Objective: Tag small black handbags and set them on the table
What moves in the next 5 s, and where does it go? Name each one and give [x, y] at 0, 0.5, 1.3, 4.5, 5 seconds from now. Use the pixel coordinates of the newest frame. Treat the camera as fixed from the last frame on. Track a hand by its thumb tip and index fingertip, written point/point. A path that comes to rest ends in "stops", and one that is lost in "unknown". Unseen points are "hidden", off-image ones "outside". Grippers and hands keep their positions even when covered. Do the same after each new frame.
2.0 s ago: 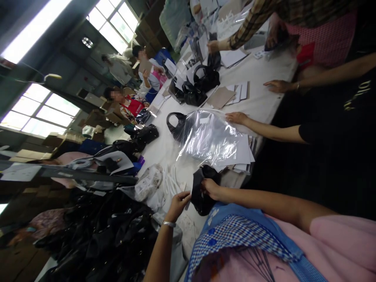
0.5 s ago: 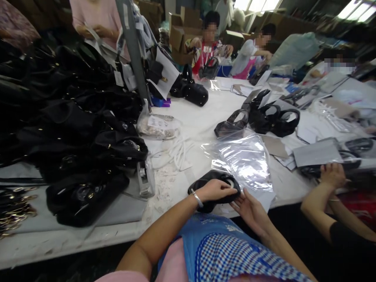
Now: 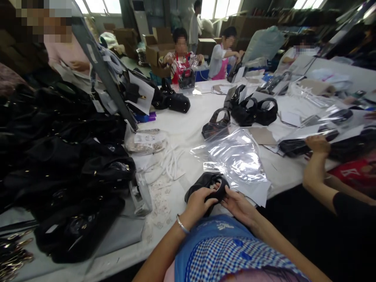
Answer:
small black handbag: [206, 192] [215, 195] [225, 201] hidden [219, 122]
left hand: [217, 200]/[218, 191] [222, 200]/[221, 194] [219, 203]/[217, 199] [171, 155]/[171, 156] [115, 165]/[95, 160]
right hand: [225, 186]/[219, 185] [227, 188]/[223, 187] [227, 188]/[225, 189] unknown

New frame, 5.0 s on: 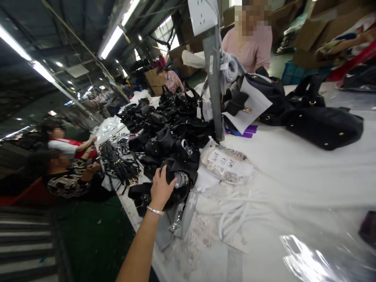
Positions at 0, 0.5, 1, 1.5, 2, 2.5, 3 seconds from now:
small black handbag: [179, 177] [175, 177] outside outside outside outside outside
left hand: [175, 179]/[167, 167] [155, 183]/[160, 169] outside outside outside outside outside

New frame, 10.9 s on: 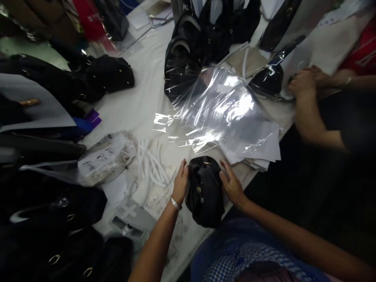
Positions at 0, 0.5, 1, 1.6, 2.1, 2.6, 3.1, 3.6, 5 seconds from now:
small black handbag: [204, 191] [209, 191] [212, 194] [209, 193] [204, 194] stops
small paper hang tag: hidden hidden hidden hidden hidden hidden [201, 250] outside [239, 259]
right hand: [221, 173]/[220, 160] [220, 202]/[212, 188] [221, 199]/[214, 186] [219, 192]/[221, 172] [235, 240]/[228, 228] [210, 252]/[205, 241] [188, 254]/[187, 238] [179, 271]/[189, 273] [223, 266]/[216, 248]

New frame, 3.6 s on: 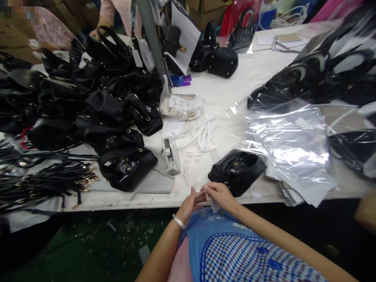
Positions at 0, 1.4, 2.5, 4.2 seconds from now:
small paper hang tag: [214, 205] [251, 211] [253, 212] [238, 193]
left hand: [195, 186]/[209, 194] [230, 189]/[228, 187] [234, 191]/[228, 186] [245, 190]/[238, 186]
right hand: [203, 186]/[203, 195] [244, 199]/[238, 194] [245, 195]/[239, 193] [239, 196]/[239, 196]

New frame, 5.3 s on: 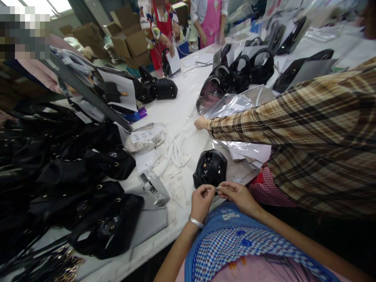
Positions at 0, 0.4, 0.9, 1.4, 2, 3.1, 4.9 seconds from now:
small paper hang tag: [218, 190] [218, 190] hidden hidden [209, 190] [222, 174] [213, 177]
right hand: [220, 188]/[218, 186] [219, 187]/[217, 186] [218, 188]/[217, 187] [222, 195]/[222, 185] [213, 200]/[211, 197] [223, 168]/[221, 165] [222, 174]/[218, 170]

